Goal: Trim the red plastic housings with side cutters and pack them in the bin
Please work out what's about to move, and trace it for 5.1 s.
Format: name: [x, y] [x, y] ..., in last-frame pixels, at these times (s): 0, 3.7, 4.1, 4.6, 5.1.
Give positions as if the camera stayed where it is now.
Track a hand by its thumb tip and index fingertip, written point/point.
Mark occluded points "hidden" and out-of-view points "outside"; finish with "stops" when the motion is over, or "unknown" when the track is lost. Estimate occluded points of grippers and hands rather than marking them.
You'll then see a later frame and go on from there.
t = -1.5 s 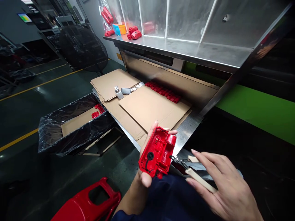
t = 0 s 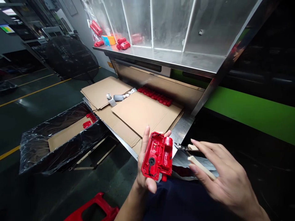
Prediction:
red plastic housing: [158, 157] [149, 146] [153, 147] [164, 154] [164, 159]
side cutters with cream handles: [194, 156] [209, 167] [212, 136] [183, 152] [170, 151]
left hand: [147, 202]/[147, 130] [152, 160]/[144, 131] [133, 140]/[158, 132] [141, 142]/[175, 137] [145, 144]/[174, 142]
right hand: [193, 165]/[195, 142] [202, 158]/[197, 156] [203, 140]/[208, 133] [182, 157]/[182, 136] [170, 158]/[169, 140]

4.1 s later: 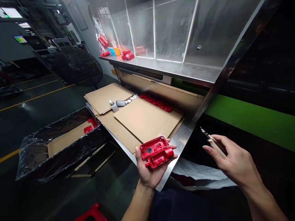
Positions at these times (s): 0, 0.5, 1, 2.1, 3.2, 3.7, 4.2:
red plastic housing: [157, 152] [167, 160] [168, 164] [174, 167] [175, 187] [150, 158] [139, 153]
side cutters with cream handles: [213, 142] [186, 158] [174, 157] [176, 158] [246, 139] hidden hidden
left hand: [137, 145]/[161, 137] [145, 147]/[178, 143] [149, 149]/[178, 147] [154, 149]/[185, 154] [172, 197]/[167, 149] [124, 162]/[151, 138] [114, 158]/[139, 134]
right hand: [205, 146]/[209, 139] [186, 163]/[185, 142] [174, 163]/[173, 145] [177, 163]/[177, 153] [219, 141]/[227, 143] [163, 172]/[162, 163] [164, 164]/[164, 155]

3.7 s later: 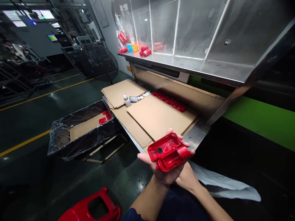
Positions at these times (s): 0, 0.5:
red plastic housing: [169, 152] [155, 146]
left hand: [143, 152]/[169, 133] [133, 146]/[156, 128]
right hand: [173, 169]/[172, 160] [172, 162]/[173, 153]

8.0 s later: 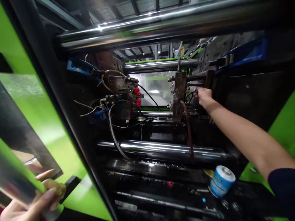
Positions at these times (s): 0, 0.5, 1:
green sliding machine door with metal handle: hidden [43, 156] [38, 173]

